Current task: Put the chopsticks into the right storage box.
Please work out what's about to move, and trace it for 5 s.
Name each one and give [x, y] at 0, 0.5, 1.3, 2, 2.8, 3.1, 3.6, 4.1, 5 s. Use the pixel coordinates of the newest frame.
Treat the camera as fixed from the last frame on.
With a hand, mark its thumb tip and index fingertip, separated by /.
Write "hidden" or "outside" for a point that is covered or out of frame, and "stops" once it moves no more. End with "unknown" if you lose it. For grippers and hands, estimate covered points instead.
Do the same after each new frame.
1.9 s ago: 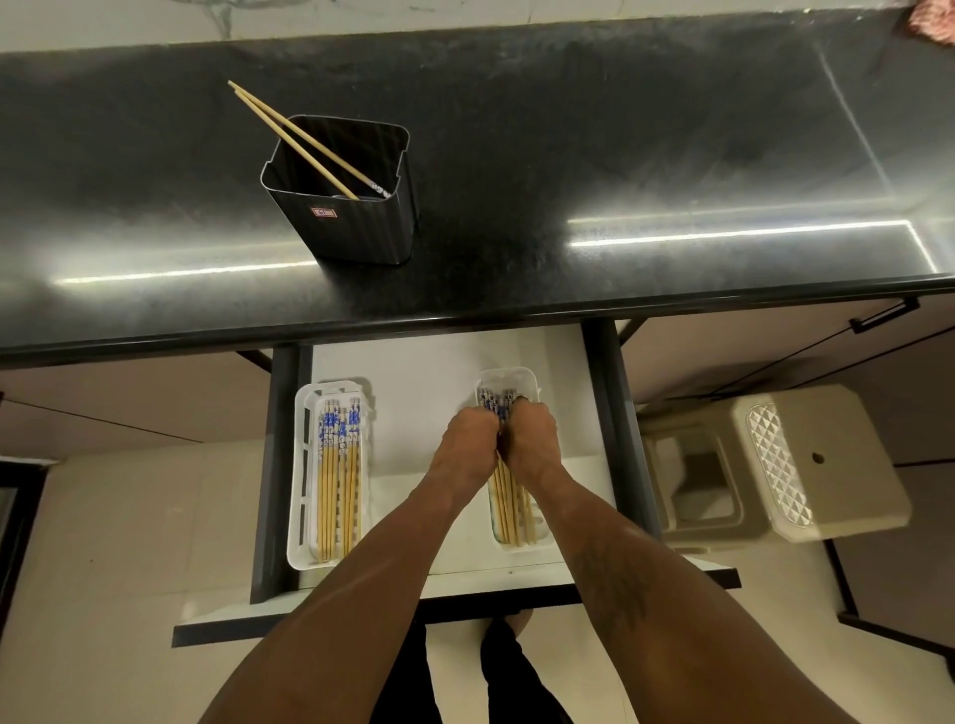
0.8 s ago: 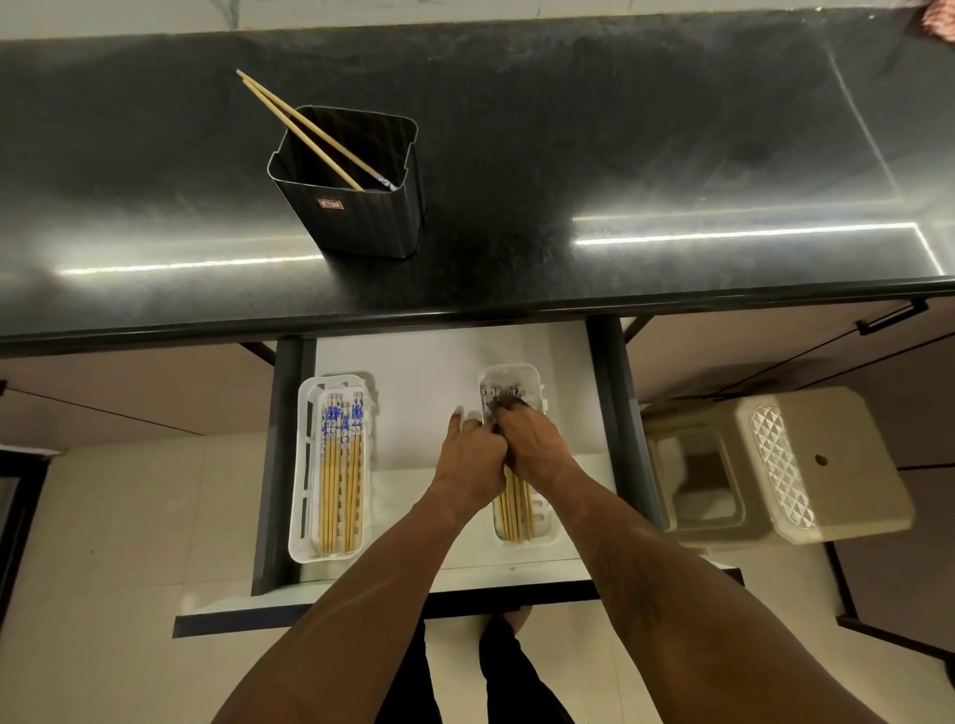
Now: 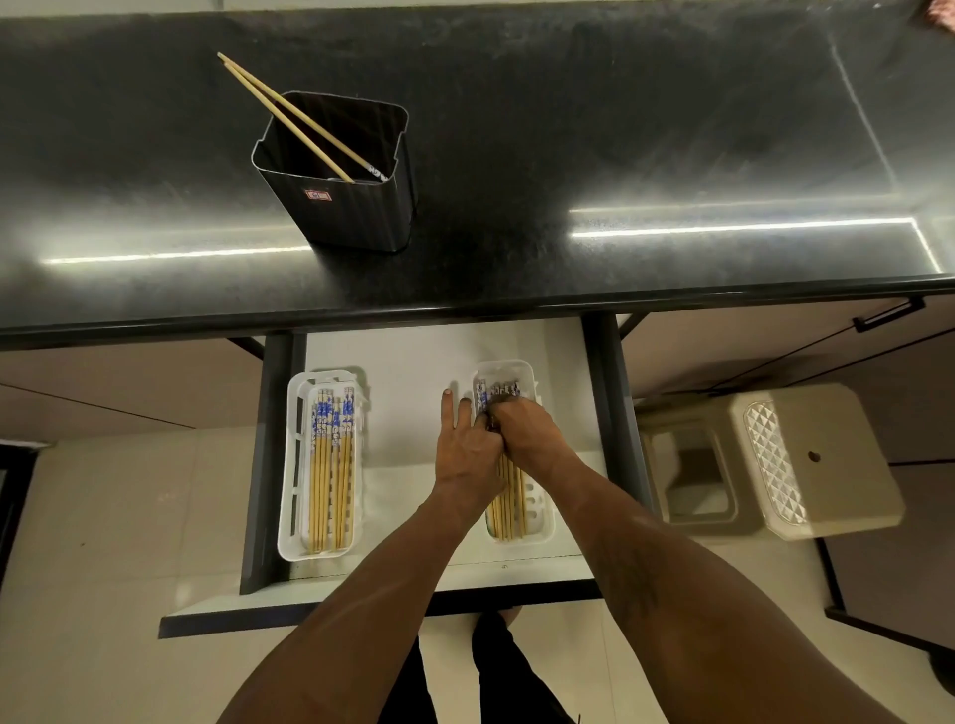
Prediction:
left hand: [511, 465]/[494, 436] [506, 503]/[487, 440] [501, 469]/[490, 427] [486, 456]/[487, 447] [502, 509]/[486, 421] [516, 511]/[488, 411] [530, 492]/[493, 412] [540, 500]/[488, 413] [501, 469]/[499, 429]

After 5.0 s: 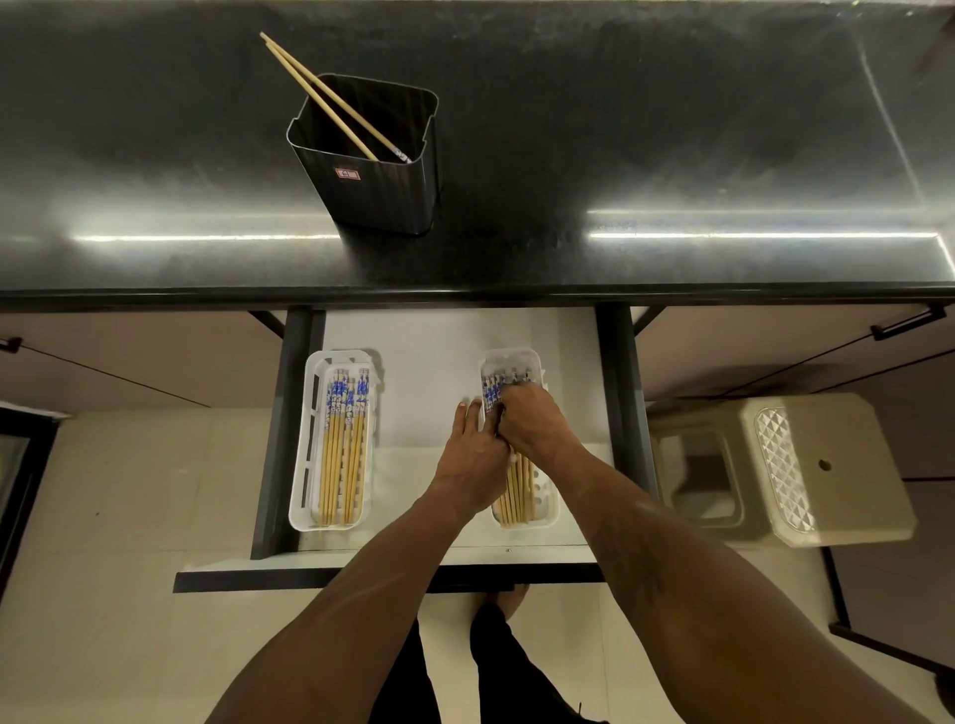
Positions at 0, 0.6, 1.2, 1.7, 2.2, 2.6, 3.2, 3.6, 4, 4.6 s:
wooden chopstick with blue patterned end: [336, 99] [336, 99] [336, 99] [336, 99] [336, 99] [327, 93] [305, 66] [289, 88] [260, 164] [298, 367]
wooden chopstick with blue patterned end: [325, 108] [325, 108] [325, 108] [325, 108] [325, 108] [321, 101] [293, 65] [273, 82] [241, 165] [288, 371]
left hand: [509, 455]/[509, 415] [510, 439]/[509, 404] [439, 347]/[435, 333] [334, 176]/[329, 186] [269, 80]/[274, 108] [286, 118]/[279, 116] [242, 63]/[262, 100] [229, 12]/[299, 82] [235, 136]/[258, 138] [286, 386]/[297, 391]
right hand: [510, 413]/[506, 417] [503, 401]/[498, 404] [450, 327]/[454, 329] [338, 168]/[348, 182] [328, 111]/[329, 113] [331, 127]/[345, 117] [296, 71]/[303, 86] [266, 125]/[231, 63] [294, 160]/[273, 130] [277, 371]/[291, 378]

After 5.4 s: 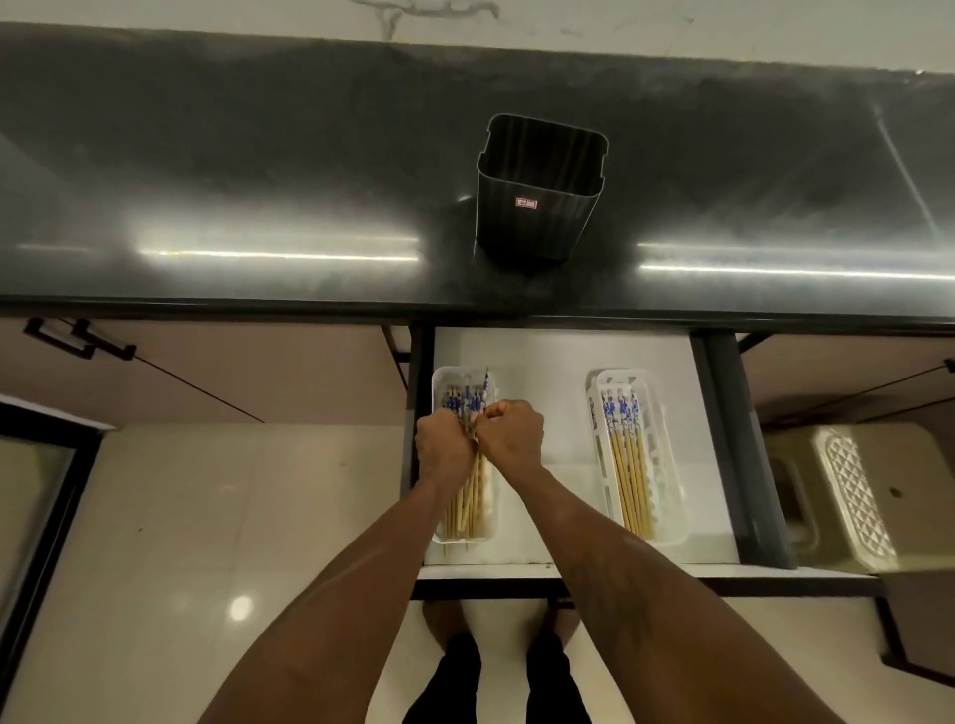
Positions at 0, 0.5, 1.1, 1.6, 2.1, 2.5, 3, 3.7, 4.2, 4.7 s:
wooden chopstick with blue patterned end: [480, 433] [480, 434] [479, 439] [482, 437] [478, 435] [501, 421] [615, 426] [618, 462] [615, 463] hidden
left hand: [460, 424]/[460, 439] [471, 430]/[469, 444] [476, 433]/[469, 442] [483, 437]/[469, 436] [461, 423]/[464, 437] [500, 404]/[503, 405] [620, 432]/[621, 419] [618, 448]/[624, 435] [613, 442]/[622, 431] [624, 443]/[614, 425]
right hand: [477, 420]/[481, 432] [475, 422]/[478, 429] [478, 427]/[481, 430] [479, 423]/[484, 424] [477, 424]/[476, 427] [513, 402]/[510, 398] [625, 410]/[621, 413] [632, 430]/[632, 439] [627, 432]/[626, 440] [632, 429]/[631, 420]

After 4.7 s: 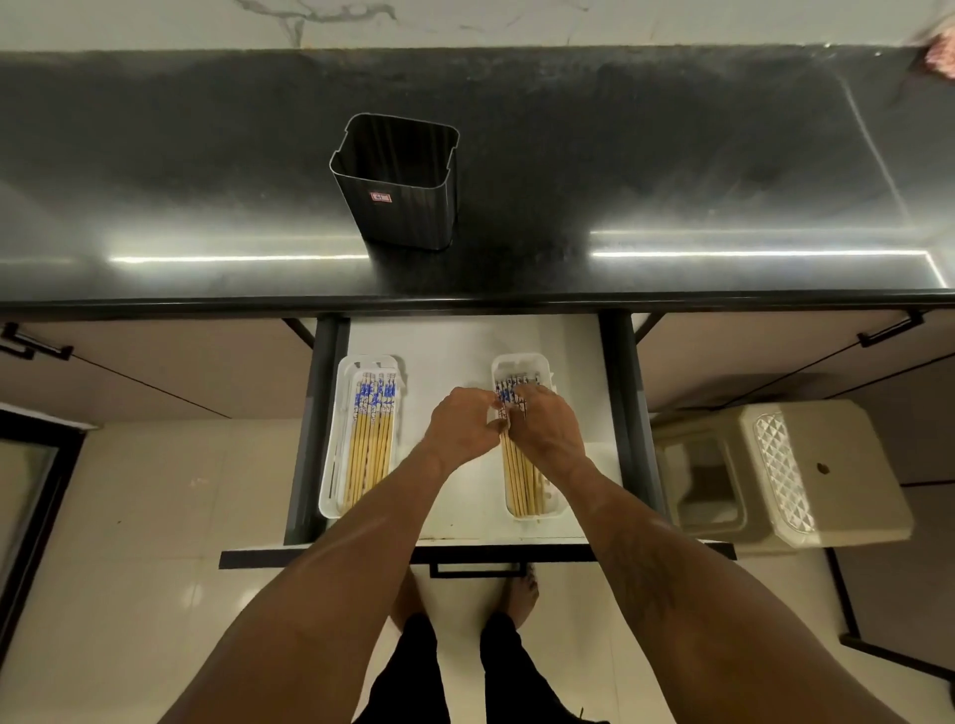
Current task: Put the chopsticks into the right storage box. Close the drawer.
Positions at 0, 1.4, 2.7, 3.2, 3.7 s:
white drawer with dark frame: [475, 440] [473, 449] [468, 343] [465, 330] [464, 324]
left hand: [501, 422]/[498, 406] [453, 559]/[453, 479] [416, 360]/[410, 292] [398, 333]/[415, 276] [415, 323]/[421, 266]
right hand: [510, 408]/[514, 401] [470, 569]/[482, 493] [474, 360]/[503, 278] [487, 318]/[493, 257] [500, 311]/[492, 253]

